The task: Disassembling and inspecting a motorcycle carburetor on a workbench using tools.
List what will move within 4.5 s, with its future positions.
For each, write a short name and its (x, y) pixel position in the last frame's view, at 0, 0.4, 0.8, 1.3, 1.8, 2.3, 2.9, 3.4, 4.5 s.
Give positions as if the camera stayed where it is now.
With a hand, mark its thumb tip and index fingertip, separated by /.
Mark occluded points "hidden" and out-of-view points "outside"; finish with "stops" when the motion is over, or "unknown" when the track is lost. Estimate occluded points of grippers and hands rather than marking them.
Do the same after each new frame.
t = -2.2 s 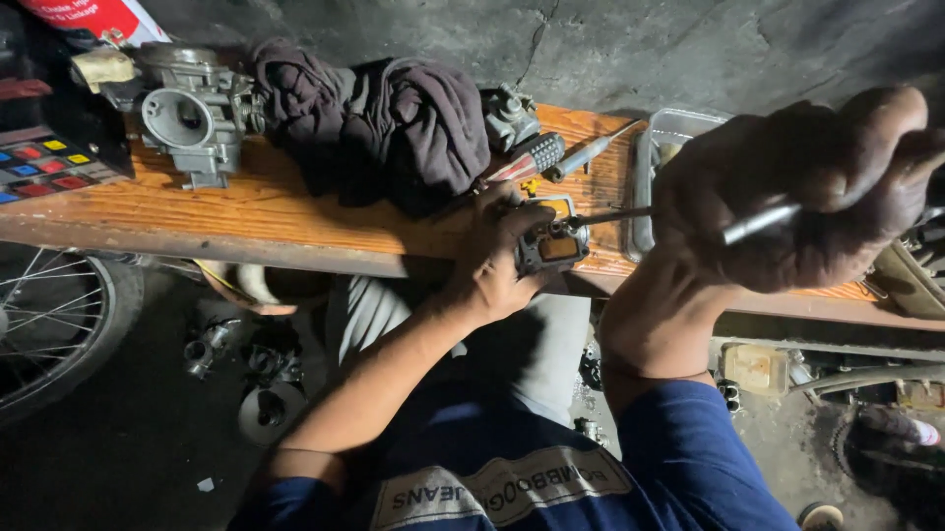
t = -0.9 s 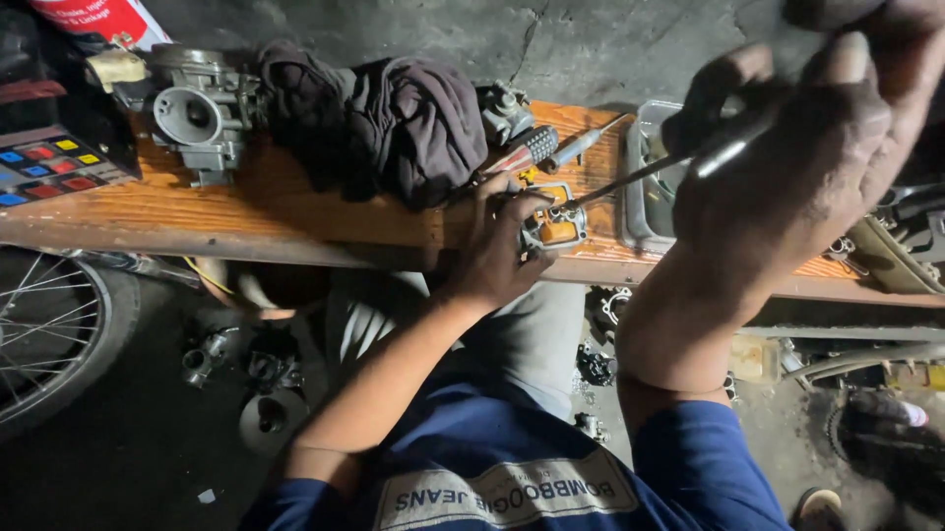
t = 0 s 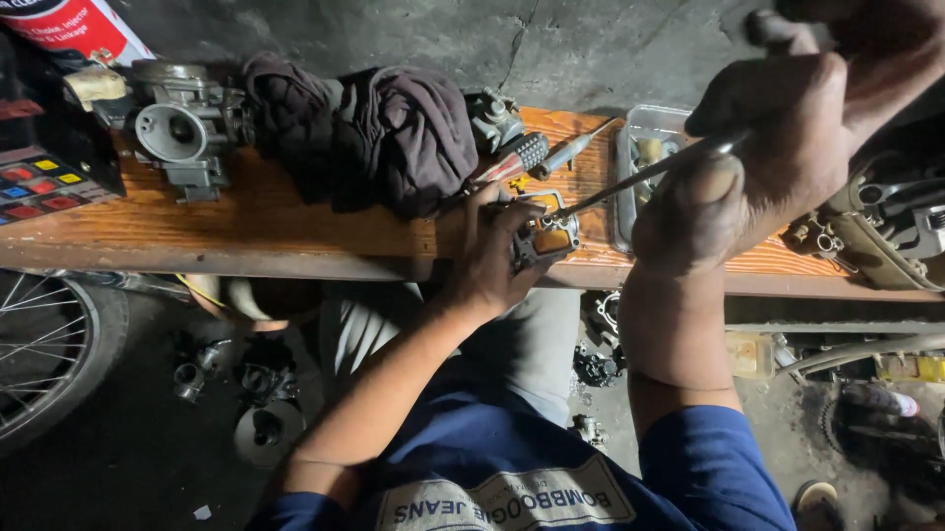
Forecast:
metal T-handle driver: (657, 170) (648, 163) (630, 165) (636, 166) (638, 165) (647, 167) (650, 159) (659, 173) (654, 177)
right hand: (724, 179)/(716, 115) (707, 83)/(723, 112) (729, 114)/(702, 85) (757, 81)/(727, 98) (740, 173)/(700, 122) (831, 176)/(769, 167) (879, 154)/(752, 125) (928, 131)/(839, 183) (851, 23)/(823, 95)

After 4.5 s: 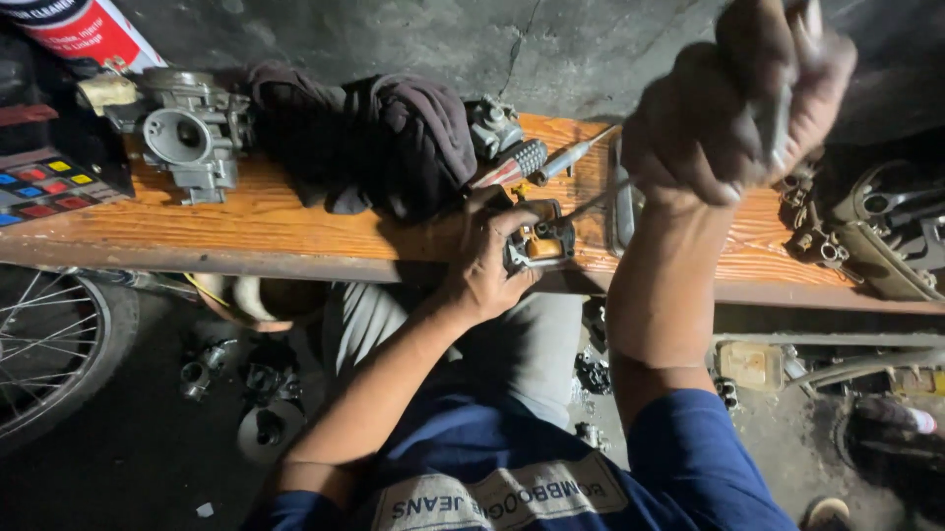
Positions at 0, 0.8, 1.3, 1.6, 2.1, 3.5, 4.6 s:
metal T-handle driver: (635, 180) (627, 169) (633, 161) (639, 157) (642, 158) (629, 157) (618, 163)
left hand: (539, 265)/(532, 215) (549, 261)/(526, 213) (549, 261)/(530, 213) (543, 257)/(526, 206) (538, 263)/(528, 208) (534, 257)/(527, 209) (561, 262)/(534, 203)
right hand: (815, 32)/(790, 100) outside/(754, 51) outside/(750, 62) outside/(757, 51) outside/(760, 50) outside/(762, 13) (806, 14)/(733, 53)

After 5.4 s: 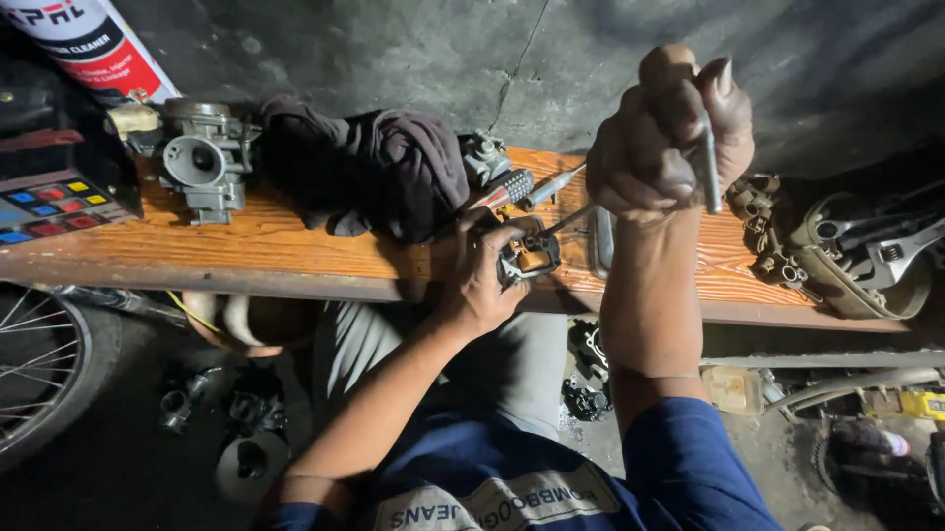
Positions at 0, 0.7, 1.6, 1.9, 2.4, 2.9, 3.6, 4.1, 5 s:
metal T-handle driver: (614, 195) (591, 174) (598, 182) (598, 177) (591, 178) (597, 191) (615, 185) (598, 181) (607, 175)
left hand: (525, 279)/(519, 232) (541, 277)/(525, 228) (543, 277)/(528, 232) (540, 278)/(524, 231) (537, 272)/(521, 229) (538, 272)/(520, 225) (531, 271)/(522, 226) (550, 277)/(527, 228) (541, 275)/(525, 229)
right hand: (712, 78)/(703, 127) (676, 98)/(677, 58) (645, 133)/(666, 111) (709, 146)/(666, 121) (727, 148)/(639, 115) (777, 122)/(680, 140) (766, 53)/(695, 135) (712, 50)/(659, 104) (731, 37)/(695, 87)

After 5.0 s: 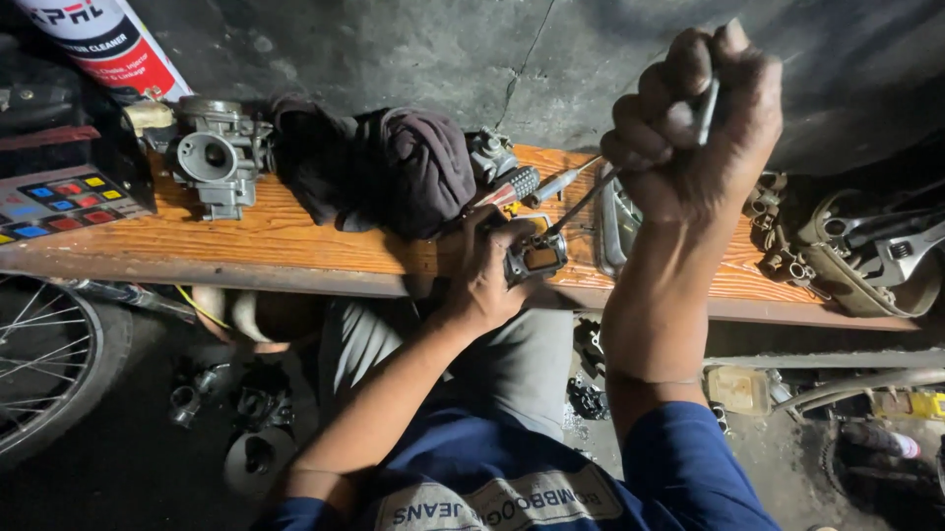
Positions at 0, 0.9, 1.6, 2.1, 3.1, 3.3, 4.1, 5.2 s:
right hand: (742, 32)/(704, 83) (760, 79)/(705, 27) (807, 101)/(706, 98) (761, 79)/(677, 83) (662, 166)/(659, 144) (684, 158)/(647, 141) (638, 177)/(642, 150) (622, 165)/(625, 150)

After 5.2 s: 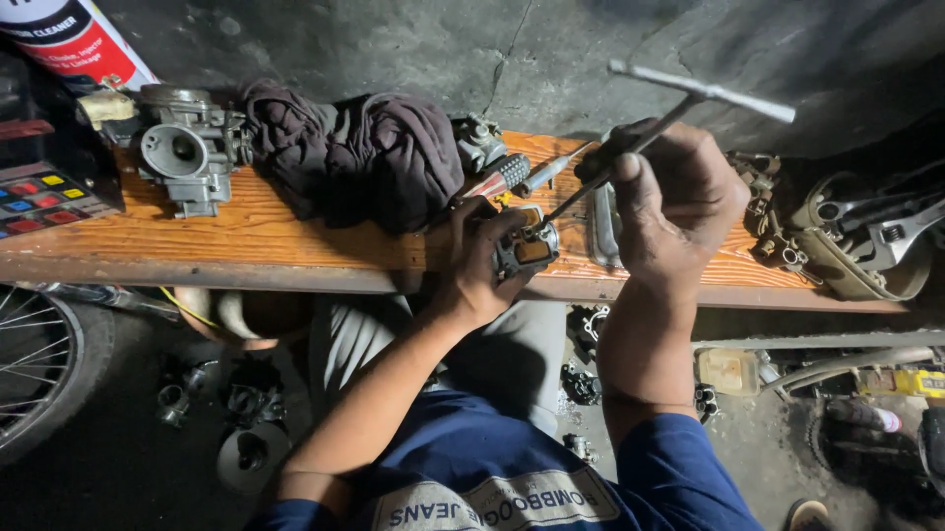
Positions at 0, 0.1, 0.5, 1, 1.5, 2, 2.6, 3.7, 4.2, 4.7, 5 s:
carburetor body with orange floats: (526, 240) (527, 241) (528, 242) (526, 242) (527, 243) (525, 243) (527, 242) (526, 241) (526, 242) (505, 226) (498, 224)
metal T-handle driver: (613, 168) (619, 166) (624, 169) (620, 167) (619, 166) (622, 166) (619, 162) (630, 167) (648, 158) (600, 173) (551, 194)
left hand: (542, 264)/(527, 219) (543, 264)/(529, 219) (547, 264)/(530, 220) (538, 266)/(522, 217) (541, 267)/(522, 217) (540, 266)/(519, 215) (542, 264)/(525, 222) (540, 266)/(521, 216) (541, 269)/(522, 220) (523, 248)/(499, 195) (524, 248)/(490, 193)
right hand: (615, 151)/(618, 135) (622, 149)/(614, 136) (596, 154)/(610, 128) (631, 164)/(646, 111) (627, 170)/(654, 110) (617, 169)/(633, 119) (605, 161)/(598, 145) (628, 171)/(620, 128) (653, 162)/(651, 113) (559, 209)/(571, 199) (525, 226)/(532, 212)

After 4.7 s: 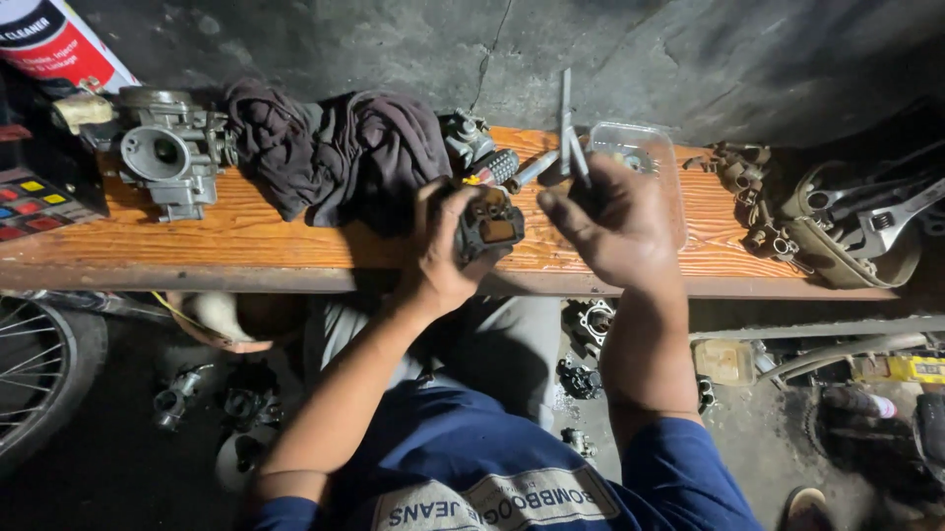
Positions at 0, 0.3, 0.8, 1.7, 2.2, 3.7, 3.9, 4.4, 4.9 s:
carburetor body with orange floats: (490, 223) (483, 220) (499, 223) (574, 225) (547, 222) (476, 214) stops
metal T-handle driver: (583, 167) (535, 189) (551, 181) (643, 181) (693, 152) (530, 202) (529, 203) (524, 214) (516, 224)
left hand: (510, 244)/(483, 191) (510, 244)/(474, 189) (525, 251)/(494, 193) (597, 254)/(572, 196) (567, 251)/(541, 195) (499, 234)/(467, 197) (505, 232)/(467, 214) (508, 227)/(463, 212) (499, 231)/(460, 206)
right hand: (543, 204)/(554, 193) (510, 222)/(517, 207) (529, 201)/(527, 187) (629, 195)/(635, 198) (708, 150)/(674, 146) (500, 227)/(507, 206) (500, 224)/(506, 206) (500, 223)/(504, 218) (502, 223)/(502, 214)

